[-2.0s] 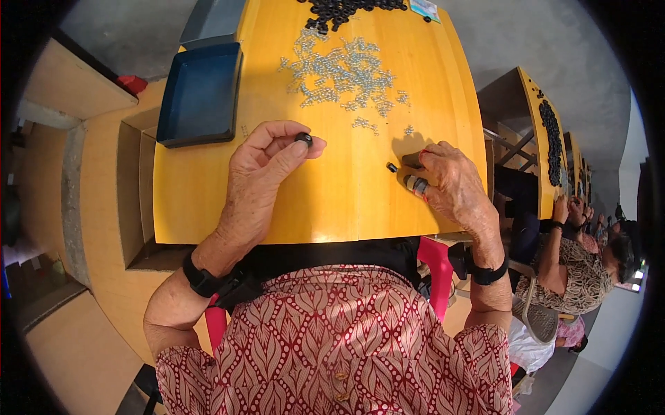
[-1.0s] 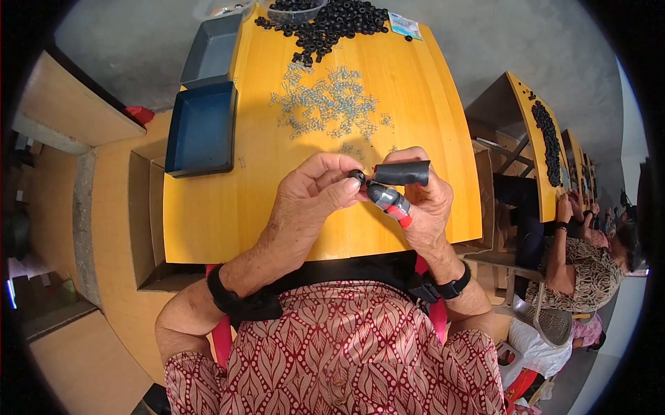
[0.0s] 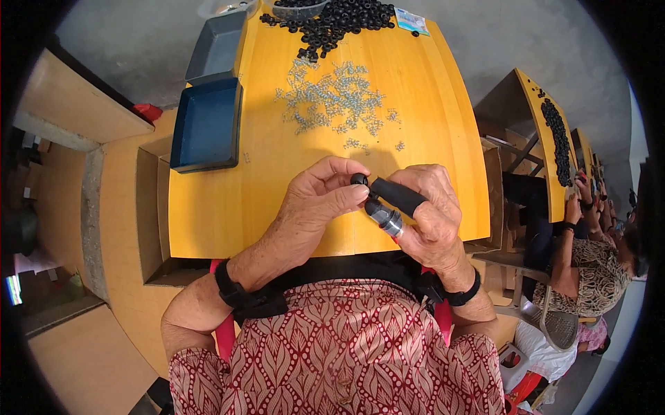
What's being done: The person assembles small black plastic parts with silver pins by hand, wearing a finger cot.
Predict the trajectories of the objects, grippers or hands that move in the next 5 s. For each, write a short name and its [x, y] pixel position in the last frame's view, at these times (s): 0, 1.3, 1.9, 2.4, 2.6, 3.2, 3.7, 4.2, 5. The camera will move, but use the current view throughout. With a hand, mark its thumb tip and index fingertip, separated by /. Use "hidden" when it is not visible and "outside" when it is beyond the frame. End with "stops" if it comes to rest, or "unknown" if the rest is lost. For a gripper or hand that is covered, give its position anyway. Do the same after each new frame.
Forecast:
round black plastic cap: [359, 181] [368, 195] [374, 199] [376, 202] [377, 202] [372, 202] stops
small black plastic insert: [372, 193] hidden [387, 199] [390, 200] [392, 200] hidden hidden hidden hidden
left hand: [361, 190]/[364, 172] [369, 204]/[374, 191] [370, 202]/[379, 193] [372, 207]/[381, 198] [372, 206]/[381, 197] [369, 208]/[377, 199] stops
right hand: [380, 210]/[391, 194] [401, 220]/[402, 206] [402, 212]/[402, 193] [403, 215]/[400, 198] [408, 213]/[404, 193] [406, 218]/[400, 202] [385, 216]/[392, 200] [391, 218]/[395, 205] [382, 219]/[387, 203]

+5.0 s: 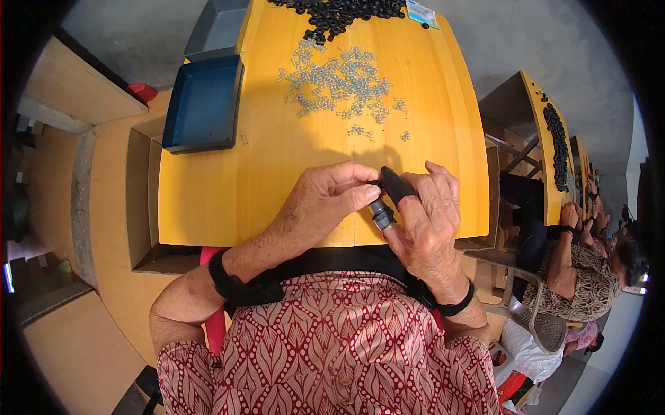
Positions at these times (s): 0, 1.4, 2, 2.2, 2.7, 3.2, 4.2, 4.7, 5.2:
right hand: [386, 209]/[394, 192] [385, 203]/[395, 188] [387, 208]/[400, 192] [384, 207]/[399, 193] [381, 208]/[393, 189] [381, 206]/[386, 189] [372, 204]/[381, 168] [380, 203]/[390, 197] [372, 205]/[383, 198]

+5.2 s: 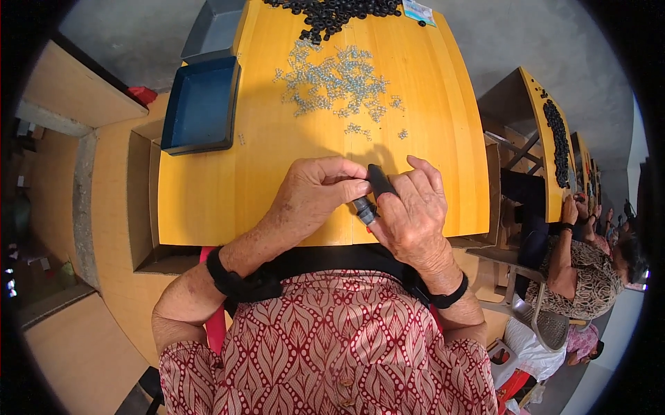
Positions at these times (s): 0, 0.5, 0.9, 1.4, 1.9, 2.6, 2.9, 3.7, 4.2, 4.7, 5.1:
left hand: [362, 187]/[367, 182] [364, 177]/[369, 173] [363, 182]/[365, 180] [363, 190]/[364, 186] [364, 186]/[367, 185] [368, 198]/[374, 190] [369, 200]/[377, 186] [366, 197]/[370, 188] [368, 199]/[371, 190] [366, 192]/[372, 183] [366, 191]/[370, 184]
right hand: [371, 204]/[382, 197] [375, 197]/[392, 195] [375, 198]/[389, 192] [376, 206]/[389, 198] [378, 208]/[396, 199] [394, 210]/[398, 192] [402, 206]/[404, 184] [394, 213]/[400, 202] [387, 213]/[395, 204] [382, 206]/[394, 193] [380, 204]/[391, 196]

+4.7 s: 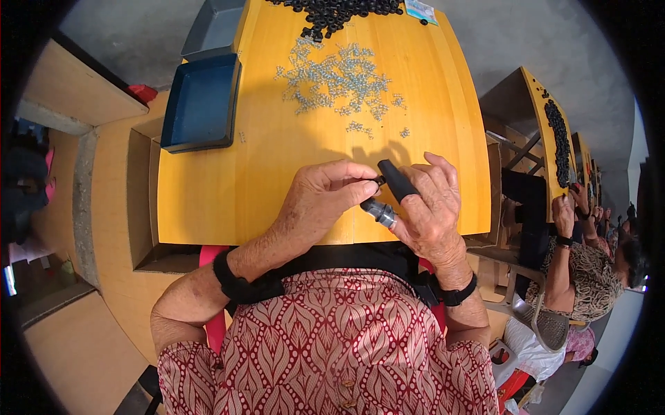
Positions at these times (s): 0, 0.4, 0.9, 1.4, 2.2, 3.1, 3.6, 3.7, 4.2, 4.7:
left hand: [368, 189]/[374, 181] [368, 189]/[372, 182] [364, 187]/[367, 183] [365, 193]/[364, 189] [363, 190]/[362, 189] [373, 191]/[372, 196] [369, 187]/[369, 192] [369, 185]/[368, 192] [371, 163]/[373, 165] [376, 183]/[375, 185]
right hand: [384, 204]/[397, 191] [382, 203]/[393, 194] [380, 202]/[391, 190] [381, 206]/[393, 198] [369, 202]/[389, 191] [376, 208]/[395, 201] [372, 203]/[388, 187] [373, 203]/[391, 189] [373, 204]/[397, 195] [379, 193]/[401, 189]

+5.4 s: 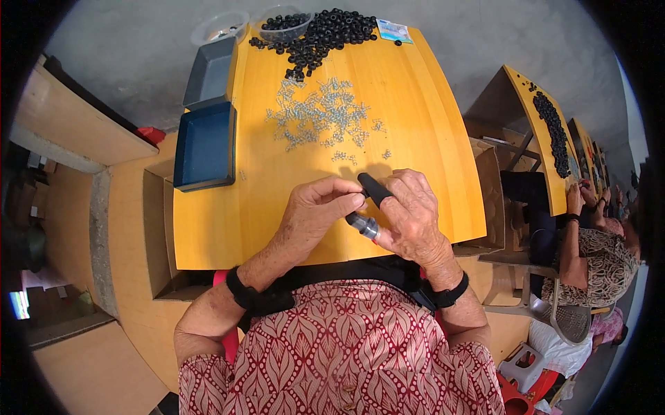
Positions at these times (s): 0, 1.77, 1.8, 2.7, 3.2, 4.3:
left hand: [357, 200]/[363, 195] [362, 208]/[368, 196] [361, 208]/[367, 195] [355, 207]/[361, 197] [344, 199]/[347, 193] [365, 198]/[371, 197]
right hand: [367, 215]/[370, 186] [382, 211]/[386, 192] [382, 211]/[385, 192] [378, 222]/[382, 206] [363, 219]/[370, 205] [373, 208]/[372, 180]

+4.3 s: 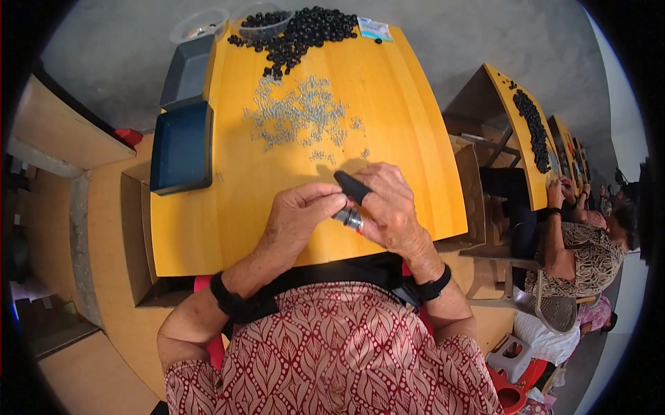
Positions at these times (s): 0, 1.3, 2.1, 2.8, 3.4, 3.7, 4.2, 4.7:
round black plastic cap: [348, 203] [346, 202] [347, 200] [348, 201] [349, 205] [347, 206] [358, 198] [370, 189]
left hand: [341, 200]/[347, 198] [336, 195]/[345, 193] [342, 203]/[346, 195] [341, 201]/[345, 194] [341, 201]/[344, 200] [341, 172]/[347, 169] [351, 157]/[374, 162] [339, 163]/[359, 167]
right hand: [349, 209]/[348, 182] [351, 209]/[362, 197] [347, 211]/[358, 196] [350, 211]/[360, 195] [349, 212]/[363, 202] [348, 214]/[362, 202] [339, 215]/[352, 206] [362, 197]/[375, 178]

